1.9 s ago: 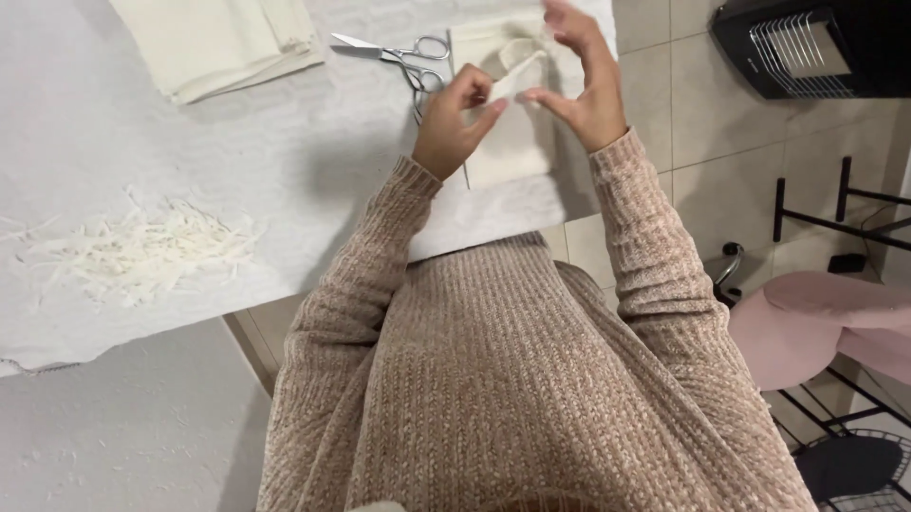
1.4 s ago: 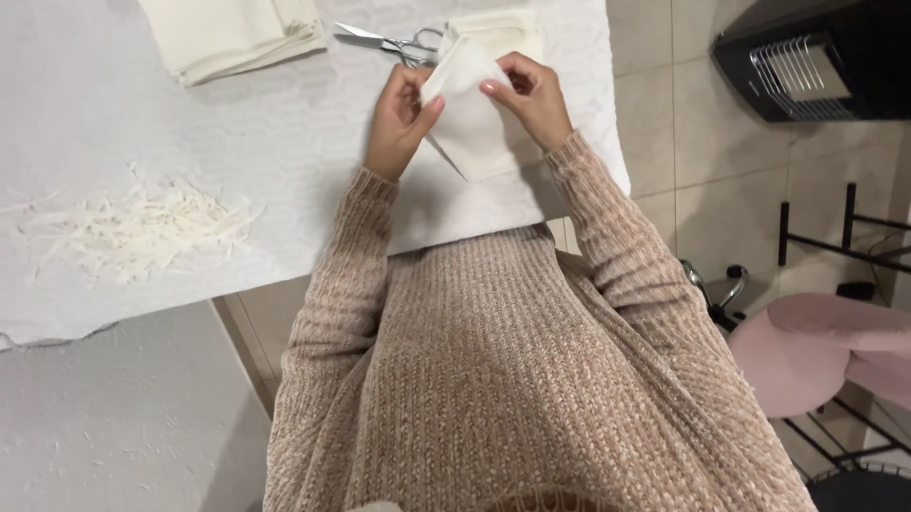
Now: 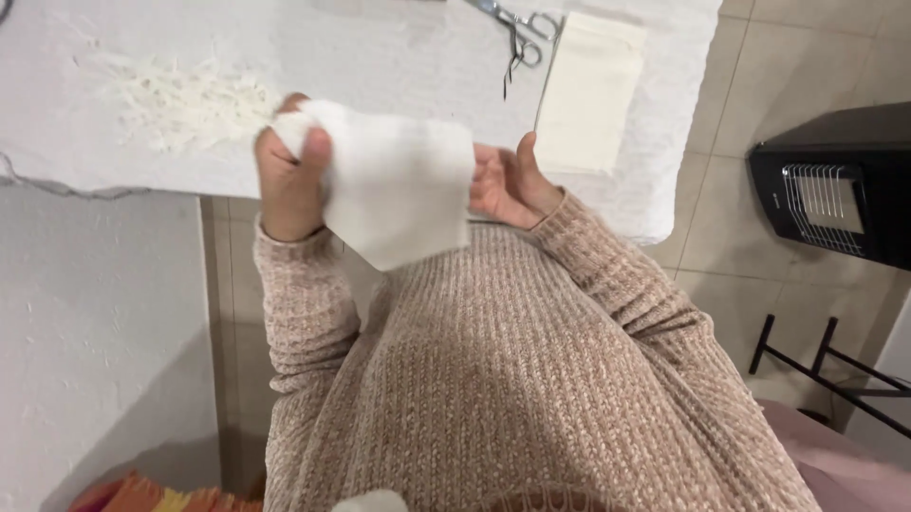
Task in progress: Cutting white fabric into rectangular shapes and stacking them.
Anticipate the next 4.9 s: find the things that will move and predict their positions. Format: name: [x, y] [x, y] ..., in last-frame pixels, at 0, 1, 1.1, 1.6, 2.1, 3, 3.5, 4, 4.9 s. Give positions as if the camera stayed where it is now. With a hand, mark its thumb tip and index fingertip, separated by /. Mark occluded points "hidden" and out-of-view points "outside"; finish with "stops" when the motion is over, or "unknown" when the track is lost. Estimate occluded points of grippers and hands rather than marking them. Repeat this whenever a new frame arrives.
white rectangular fabric piece: [387, 182] [422, 103] [418, 87] [459, 126] [432, 118] [432, 118] [417, 120] [402, 127] [348, 127]
silver metal scissors: [510, 23] [510, 23] [510, 23] [510, 23] [516, 55] [453, 207] [435, 205] [439, 207] [422, 193]
left hand: [326, 128]/[335, 136] [335, 106]/[342, 102] [339, 95]/[348, 95] [432, 134]/[423, 95] [479, 204]/[463, 156] [407, 176]/[408, 174] [414, 184]/[416, 182] [415, 190]/[419, 186] [423, 190]/[427, 186]
right hand: [523, 132]/[444, 146] [488, 100]/[485, 93] [489, 109]/[486, 112] [509, 73]/[522, 57] [521, 21]/[520, 20] [466, 237]/[468, 221] [440, 235]/[455, 225] [442, 237]/[466, 228] [428, 218]/[444, 215]

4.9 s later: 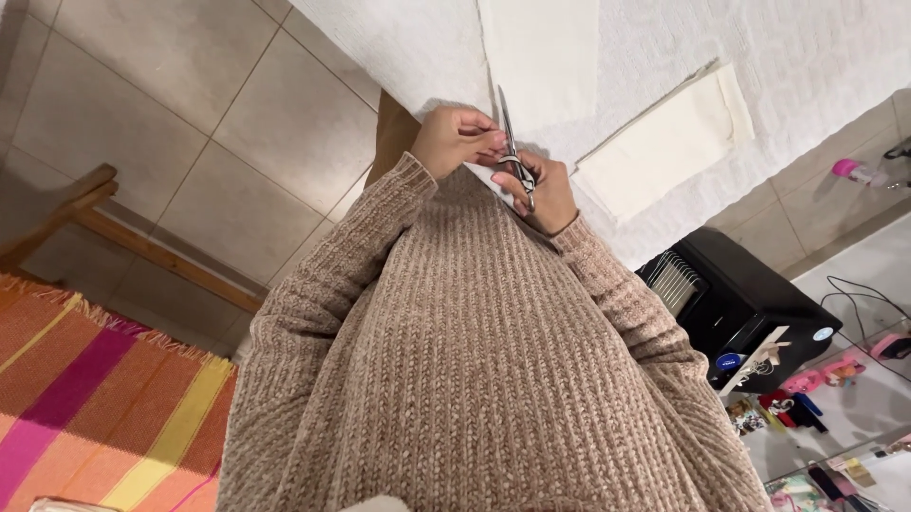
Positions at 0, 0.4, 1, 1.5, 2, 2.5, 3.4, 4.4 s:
silver metal scissors: [514, 149] [511, 138] [510, 124] [508, 111] [505, 92] [502, 70] [492, 39] [709, 91]
left hand: [499, 134]/[498, 129] [497, 137]/[499, 130] [502, 142]/[499, 132] [506, 150]/[502, 137] [502, 152]/[497, 138] [493, 153]/[496, 145] [497, 161]/[493, 158] outside
right hand: [493, 174]/[508, 180] [494, 163]/[509, 172] [496, 147]/[509, 155] [496, 141]/[508, 150] [492, 123]/[504, 133] [489, 99]/[503, 113] [485, 76]/[495, 91] [622, 66]/[662, 36]

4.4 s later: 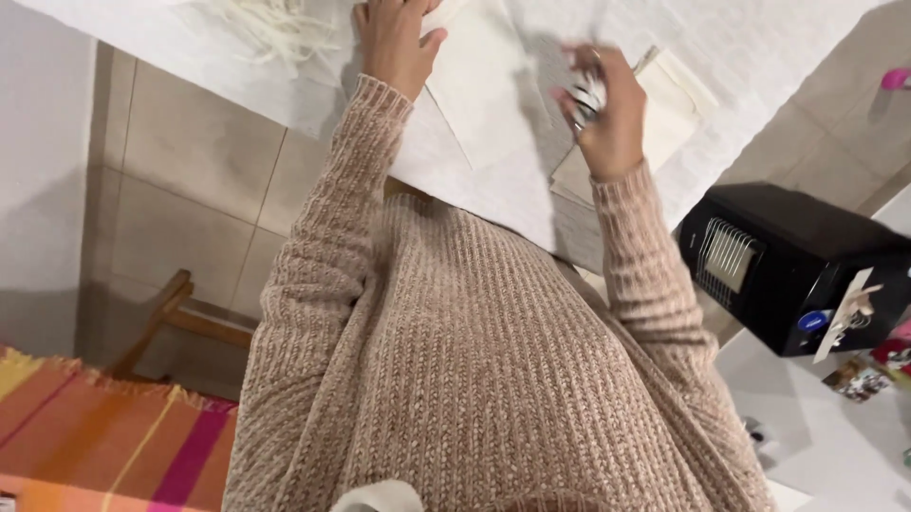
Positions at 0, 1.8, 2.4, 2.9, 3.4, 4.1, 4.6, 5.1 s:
white rectangular fabric piece: [477, 78] [560, 94] [560, 94] [560, 94] [560, 94] [565, 79] stops
silver metal scissors: [584, 97] [624, 127] [584, 102] [588, 99] [596, 106] [627, 83] [511, 177] [511, 191]
pile of white fabric scraps: [273, 26] outside [320, 25] [367, 42] outside outside stops
left hand: [443, 30]/[435, 7] outside [335, 13]/outside [379, 63]/[399, 20] outside [510, 116]/[507, 55] [404, 123]/[406, 110] [438, 141]/[445, 138]
right hand: [550, 82]/[572, 49] [590, 138]/[615, 116] [553, 122]/[576, 92] [553, 119]/[578, 88] [560, 128]/[588, 99] [591, 89]/[606, 82] [494, 197]/[497, 186] [490, 203]/[492, 197]

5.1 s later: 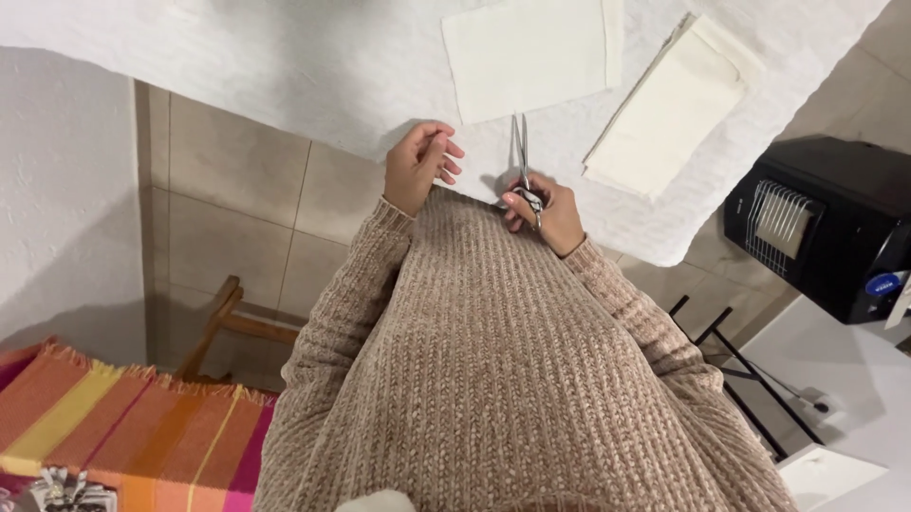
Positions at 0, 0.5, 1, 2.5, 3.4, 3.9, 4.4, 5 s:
silver metal scissors: [525, 176] [500, 172] [497, 167] [498, 140] [493, 123] [489, 111] [487, 91] [486, 91]
left hand: [441, 132]/[448, 128] [459, 117]/[468, 122] [476, 123]/[475, 123] [481, 130]/[483, 125] [485, 139]/[480, 131] [483, 141]/[480, 134] [482, 150]/[481, 138] [479, 152]/[479, 140]
right hand: [503, 192]/[506, 185] [482, 190]/[485, 183] [473, 187]/[488, 191] [477, 158]/[489, 166] [472, 147]/[486, 154] [471, 135]/[486, 147] [472, 115]/[484, 125] [467, 112]/[483, 121]

